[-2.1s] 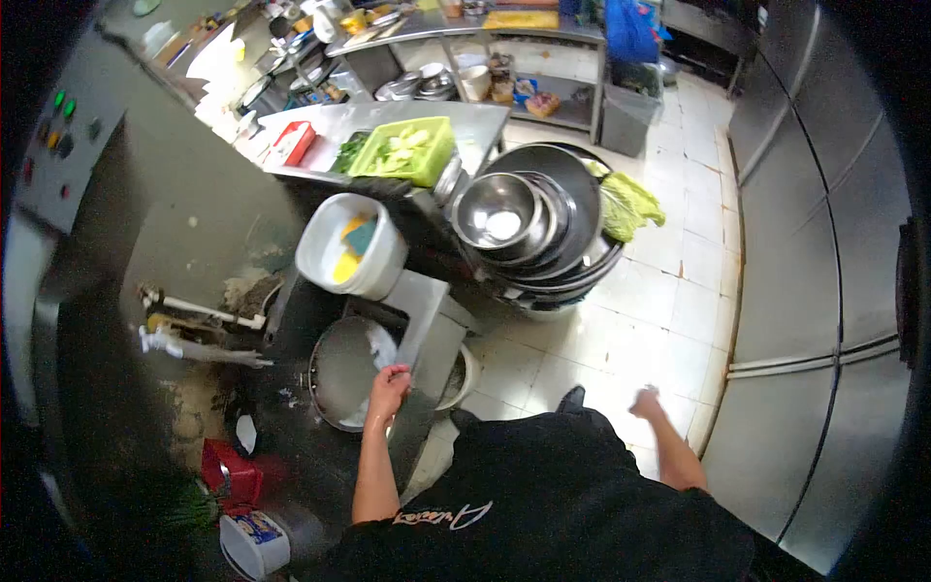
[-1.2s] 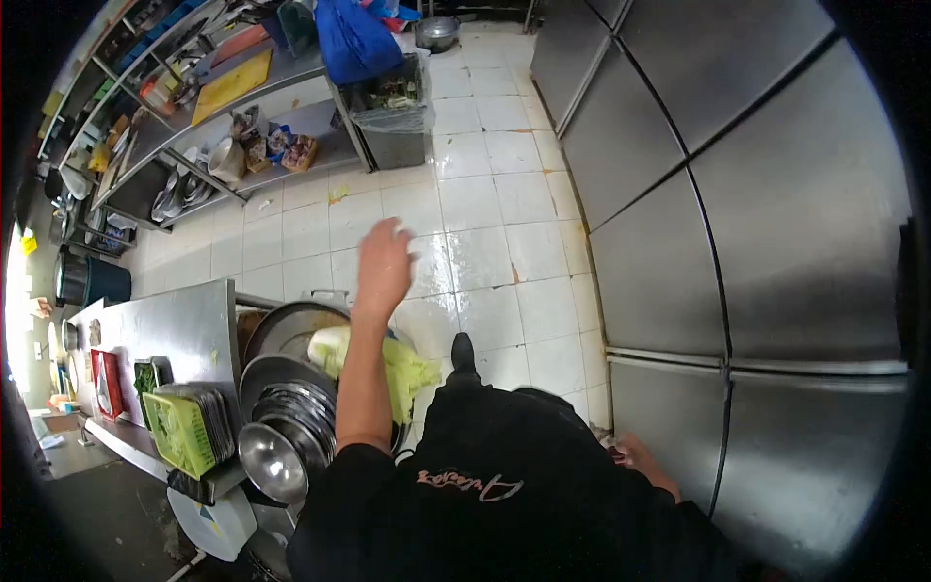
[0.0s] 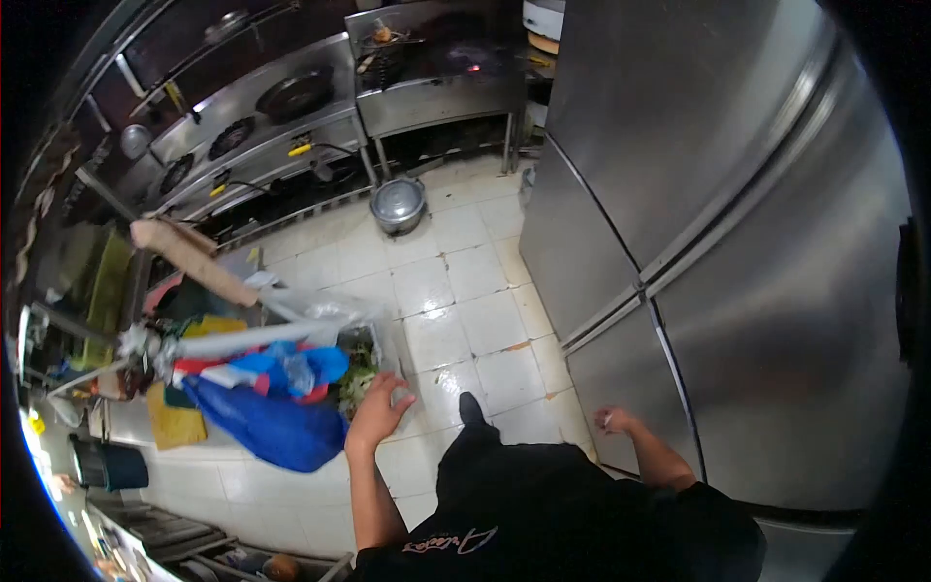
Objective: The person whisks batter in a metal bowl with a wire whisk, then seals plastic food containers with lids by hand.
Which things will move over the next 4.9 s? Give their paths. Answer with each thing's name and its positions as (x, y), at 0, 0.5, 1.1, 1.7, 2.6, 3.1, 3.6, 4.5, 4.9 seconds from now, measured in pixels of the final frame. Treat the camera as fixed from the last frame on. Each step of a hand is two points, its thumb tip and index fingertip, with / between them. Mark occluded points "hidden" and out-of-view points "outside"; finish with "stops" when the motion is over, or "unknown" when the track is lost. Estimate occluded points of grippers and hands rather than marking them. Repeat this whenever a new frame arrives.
left hand: (412, 400)/(403, 386) (408, 193)/(422, 195) (397, 258)/(400, 262) (412, 124)/(411, 129) (386, 187)/(386, 195) (382, 270)/(383, 273) (413, 277)/(417, 281) (444, 343)/(444, 349) (404, 290)/(407, 299)
right hand: (592, 424)/(592, 418) (592, 363)/(591, 363) (501, 205)/(502, 208) (510, 162)/(515, 166) (487, 99)/(490, 103) (421, 80)/(430, 84) (410, 166)/(414, 168) (427, 188)/(431, 191) (495, 194)/(498, 199)

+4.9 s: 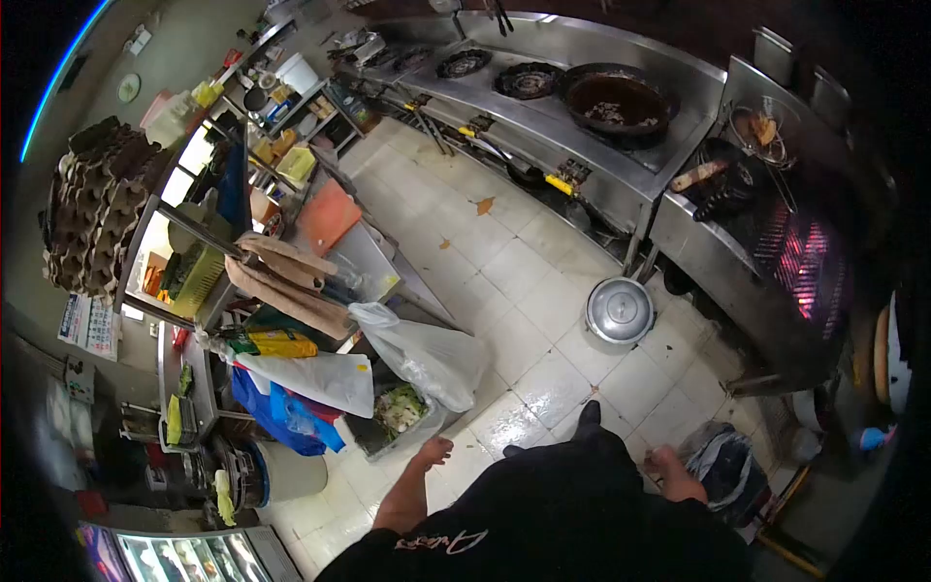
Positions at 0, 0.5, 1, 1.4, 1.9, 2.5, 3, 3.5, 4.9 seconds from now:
left hand: (452, 443)/(453, 444) (481, 381)/(483, 386) (492, 237)/(495, 240) (448, 185)/(451, 188) (403, 225)/(407, 230) (358, 144)/(360, 147) (335, 160)/(337, 158) (325, 96)/(325, 97) (338, 56)/(340, 53)
right hand: (648, 449)/(643, 455) (608, 384)/(615, 383) (553, 255)/(555, 259) (495, 167)/(499, 169) (403, 102)/(405, 105) (369, 84)/(374, 85) (354, 74)/(357, 76) (333, 65)/(333, 67) (342, 32)/(343, 35)

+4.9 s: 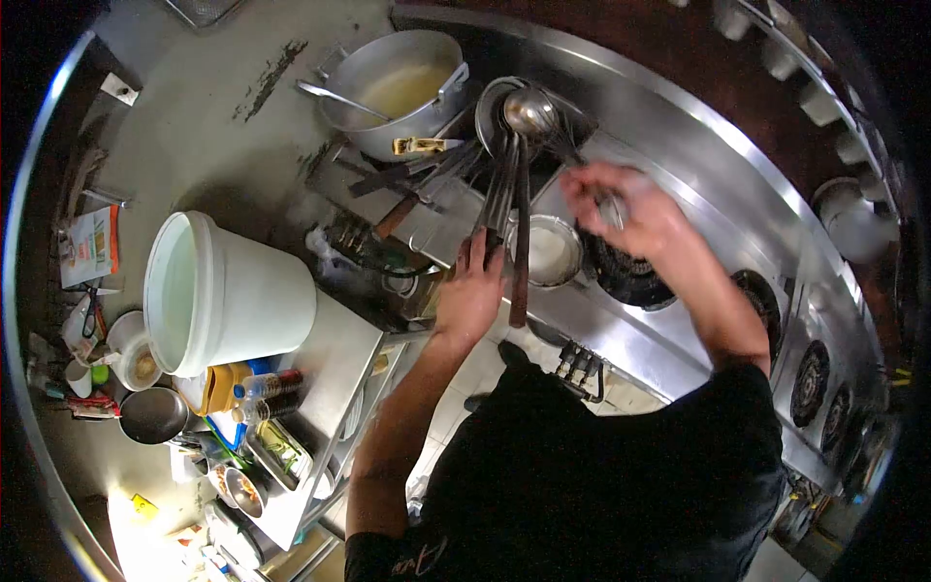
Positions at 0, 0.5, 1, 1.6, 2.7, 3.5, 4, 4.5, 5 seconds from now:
large wire whisk: (576, 163) (431, 193) (269, 509) (258, 551) outside outside outside outside outside
left hand: (504, 282)/(494, 248) (483, 348)/(485, 313) (250, 556)/(232, 520) outside/(232, 569) outside outside outside outside outside
right hand: (582, 164)/(568, 172) (504, 296)/(517, 288) (336, 488)/(329, 474) (272, 523)/(263, 512) outside outside outside outside outside

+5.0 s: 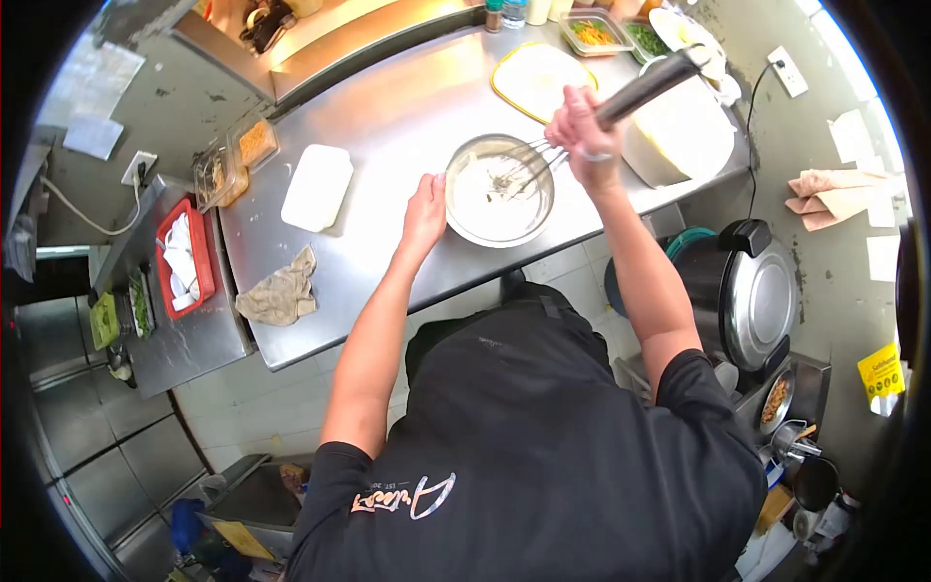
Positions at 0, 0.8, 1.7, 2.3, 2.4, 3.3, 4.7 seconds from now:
large wire whisk: (582, 128) (564, 119) (573, 119) (568, 132) (590, 120) (583, 120) (582, 129)
metal bowl of white batter: (499, 191) (501, 181) (504, 177) (504, 177) (505, 176) (506, 176) (514, 173)
left hand: (440, 176)/(439, 191) (443, 157)/(447, 179) (447, 146)/(450, 166) (447, 147)/(448, 168) (447, 146)/(449, 167) (450, 146)/(451, 167) (458, 146)/(457, 166)
right hand: (565, 91)/(573, 116) (546, 94)/(547, 125) (554, 89)/(563, 122) (560, 99)/(567, 130) (577, 90)/(577, 121) stops

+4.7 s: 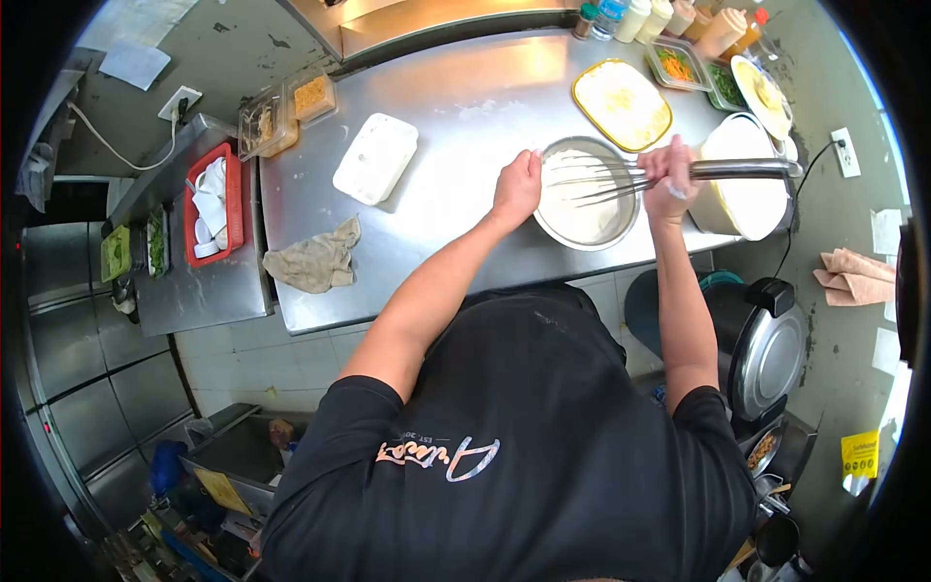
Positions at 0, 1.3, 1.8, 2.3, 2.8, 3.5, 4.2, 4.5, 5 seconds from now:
large wire whisk: (669, 175) (683, 179) (684, 181) (706, 185) (699, 183) (759, 206) (686, 200) (698, 188) (707, 182)
metal bowl of white batter: (586, 192) (599, 201) (601, 202) (604, 202) (610, 201) (611, 204) stops
left hand: (540, 153)/(533, 171) (558, 156)/(548, 177) (560, 155)/(551, 175) (564, 152)/(554, 171) (572, 157)/(561, 175) (575, 157)/(564, 174) stops
right hand: (668, 137)/(663, 166) (687, 147)/(677, 172) (683, 149)/(681, 179) (700, 157)/(690, 183) (698, 152)/(690, 178) (782, 178)/(764, 209) (685, 167)/(678, 195) (694, 156)/(690, 186) (704, 148)/(696, 176)

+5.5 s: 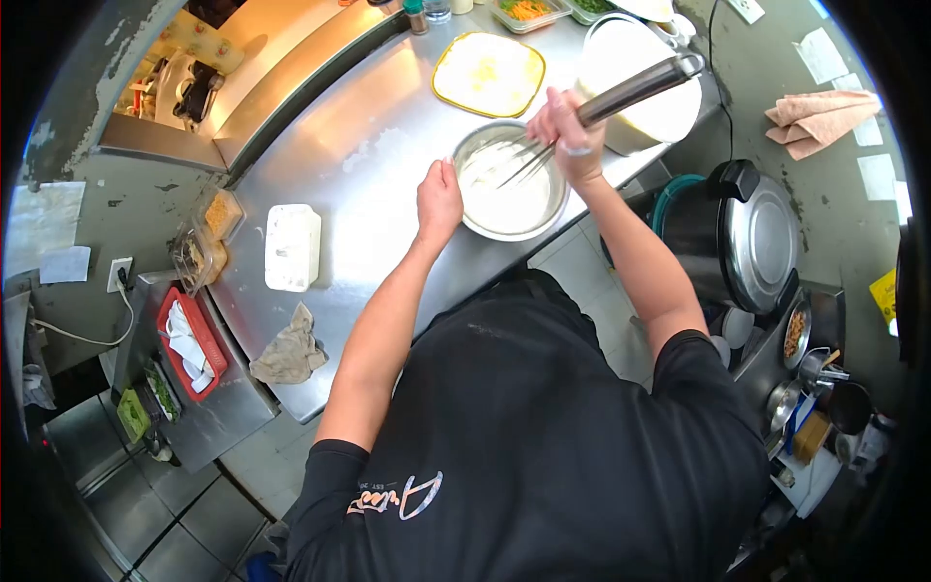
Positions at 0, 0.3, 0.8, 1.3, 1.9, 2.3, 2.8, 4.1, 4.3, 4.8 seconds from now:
large wire whisk: (567, 125) (553, 131) (548, 129) (551, 114) (537, 108) (592, 73) (515, 106) (543, 122) (573, 130) (582, 131)
metal bowl of white batter: (509, 180) (507, 182) (506, 177) (502, 176) (491, 160) (484, 158) (486, 166) (504, 175) stops
left hand: (449, 158)/(451, 178) (449, 160)/(450, 180) (442, 151)/(444, 172) (441, 149)/(441, 172) (431, 147)/(436, 165) (419, 146)/(424, 165) (427, 152)/(428, 172) (443, 150)/(439, 164) (451, 157)/(458, 147) (476, 165)/(473, 171)
right hand: (550, 90)/(554, 124) (528, 104)/(544, 133) (521, 101)/(540, 133) (524, 85)/(543, 117) (518, 76)/(526, 104) (594, 25)/(596, 70) (490, 78)/(507, 107) (509, 99)/(527, 127) (543, 108)/(560, 140) (552, 111)/(567, 140)

